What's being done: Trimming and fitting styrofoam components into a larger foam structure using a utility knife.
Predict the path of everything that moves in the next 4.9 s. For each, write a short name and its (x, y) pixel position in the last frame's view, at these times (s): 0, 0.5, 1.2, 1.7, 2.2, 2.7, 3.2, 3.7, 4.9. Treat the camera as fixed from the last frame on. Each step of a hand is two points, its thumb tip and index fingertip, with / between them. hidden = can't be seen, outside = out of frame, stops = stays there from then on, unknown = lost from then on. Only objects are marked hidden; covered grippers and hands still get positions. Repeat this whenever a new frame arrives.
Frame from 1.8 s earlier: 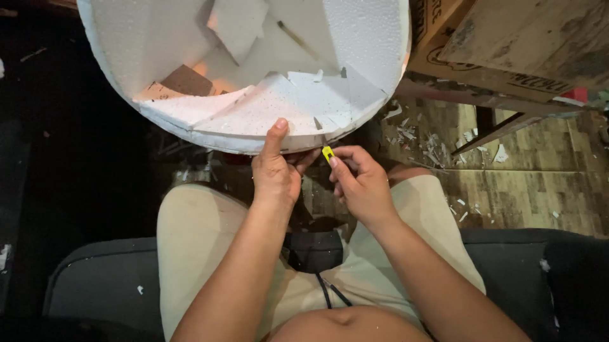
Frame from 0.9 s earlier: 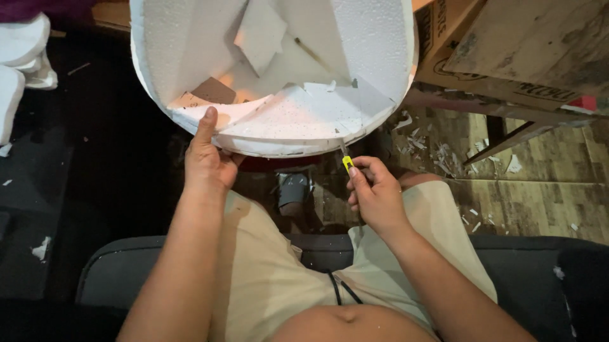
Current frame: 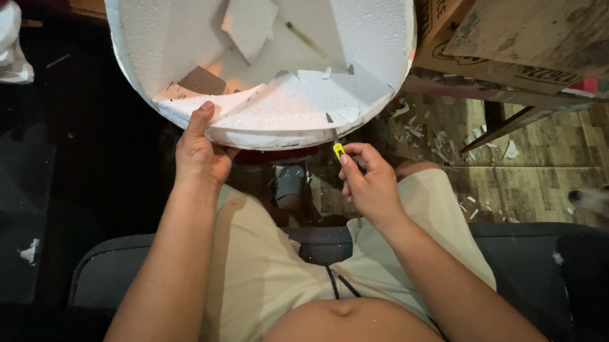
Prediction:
yellow utility knife: (340, 151) (336, 148) (332, 151) (328, 152) (321, 149) (313, 145) (309, 146) (308, 151) (299, 154)
right hand: (345, 156)/(342, 152) (341, 154)/(337, 151) (338, 156)/(335, 151) (333, 157)/(332, 152) (326, 154)/(323, 150) (318, 149)/(314, 145) (313, 152)/(311, 149) (312, 155)/(311, 153) (302, 161)/(305, 160)

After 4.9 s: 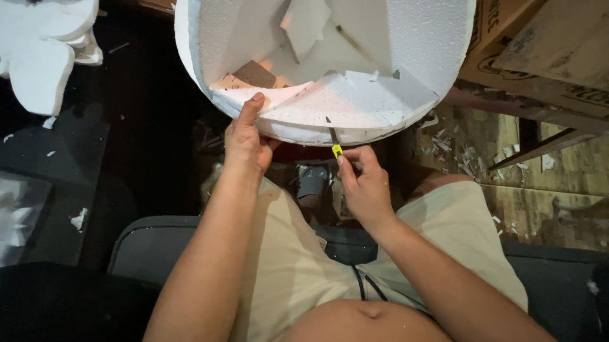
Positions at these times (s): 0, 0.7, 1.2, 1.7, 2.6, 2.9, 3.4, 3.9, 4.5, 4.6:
yellow utility knife: (338, 152) (339, 157) (331, 142) (336, 153) (338, 154) (333, 148) (334, 153) (328, 142) stops
right hand: (341, 159)/(343, 158) (344, 165)/(345, 165) (334, 148)/(335, 149) (339, 162)/(341, 157) (341, 163)/(344, 159) (336, 157)/(339, 153) (339, 161)/(339, 159) (331, 151)/(333, 147) stops

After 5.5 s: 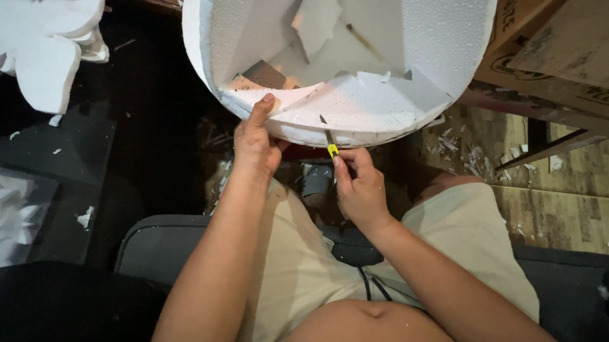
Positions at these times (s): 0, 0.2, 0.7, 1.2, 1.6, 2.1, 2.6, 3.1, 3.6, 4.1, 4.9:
yellow utility knife: (333, 151) (330, 145) (328, 151) (317, 139) (324, 149) (315, 139) (318, 150) (309, 142) (313, 147) (302, 137) (300, 144)
left hand: (271, 93)/(263, 104) (271, 93)/(263, 104) (270, 92)/(263, 102) (270, 91)/(263, 102) (244, 77)/(250, 99) (251, 81)/(252, 96) stops
right hand: (337, 160)/(339, 155) (333, 154)/(335, 149) (330, 160)/(333, 156) (321, 147)/(323, 142) (329, 159)/(330, 153) (318, 149)/(319, 143) (324, 161)/(325, 154) (312, 153)/(314, 147) (318, 159)/(317, 152) (305, 148)/(308, 143) (302, 156)/(304, 150)

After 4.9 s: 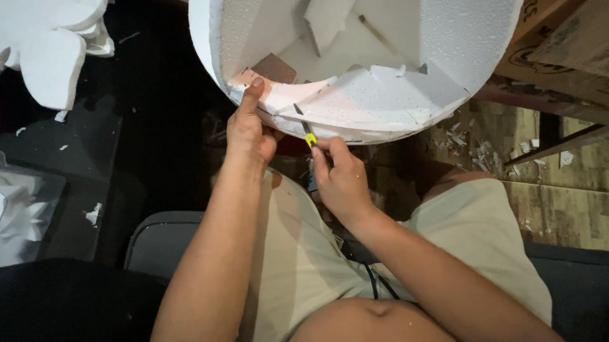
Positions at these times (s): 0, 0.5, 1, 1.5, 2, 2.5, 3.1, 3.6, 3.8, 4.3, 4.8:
yellow utility knife: (312, 141) (300, 129) (303, 141) (295, 133) (290, 130) (301, 142) (293, 130) (292, 136) (285, 126) (280, 129) (342, 177)
left hand: (261, 75)/(262, 91) (260, 74)/(261, 92) (245, 70)/(258, 89) (245, 69)/(259, 87) (245, 72)/(256, 91) (246, 70)/(260, 87) (246, 72)/(260, 90) (246, 72)/(260, 90) (246, 72)/(261, 88) (235, 74)/(264, 86) (256, 95)/(253, 111)
right hand: (314, 152)/(316, 146) (303, 142)/(305, 136) (305, 152)/(308, 146) (300, 145)/(302, 138) (293, 142)/(296, 135) (303, 152)/(306, 145) (295, 142)/(299, 136) (296, 146)/(299, 140) (287, 136)/(290, 132) (283, 141)/(286, 136) (348, 187)/(342, 168)

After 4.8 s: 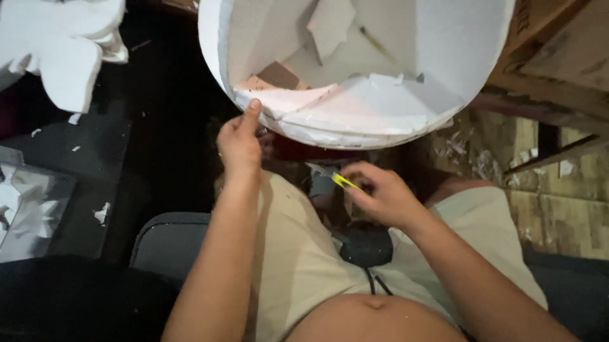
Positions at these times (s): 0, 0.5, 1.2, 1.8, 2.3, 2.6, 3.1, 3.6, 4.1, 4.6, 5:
yellow utility knife: (341, 181) (406, 179) (428, 164) (414, 154) (410, 151) (409, 155) (410, 150) (410, 148) (407, 145) stops
large hollow styrofoam structure: (353, 52) (350, 35) (350, 35) (349, 44) (343, 52) (343, 54) (343, 60) stops
left hand: (259, 101)/(256, 117) (369, 154)/(358, 158) (417, 199)/(431, 180) (314, 112)/(316, 125) (334, 99)/(321, 114) stops
right hand: (347, 190)/(341, 171) (411, 184)/(408, 171) (434, 168)/(434, 156) (416, 156)/(420, 141) (412, 156)/(415, 142) (411, 159)/(415, 146) (411, 155)/(415, 142) (411, 154)/(414, 141) (407, 152)/(412, 138) (407, 157)/(411, 144) (404, 155)/(407, 143)

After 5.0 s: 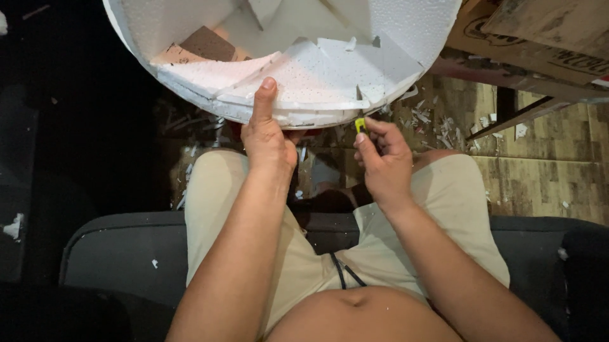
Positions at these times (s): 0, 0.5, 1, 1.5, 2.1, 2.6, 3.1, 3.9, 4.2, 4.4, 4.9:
yellow utility knife: (361, 125) (357, 125) (352, 126) (349, 128) (345, 127) (341, 129) (338, 134) (331, 129) (330, 132) stops
right hand: (363, 134)/(365, 120) (360, 133)/(362, 119) (354, 134)/(357, 120) (354, 136)/(356, 121) (352, 135)/(356, 129) (345, 139)/(348, 133) (339, 144)/(343, 138) (332, 139)/(335, 135) (331, 142)/(333, 138) stops

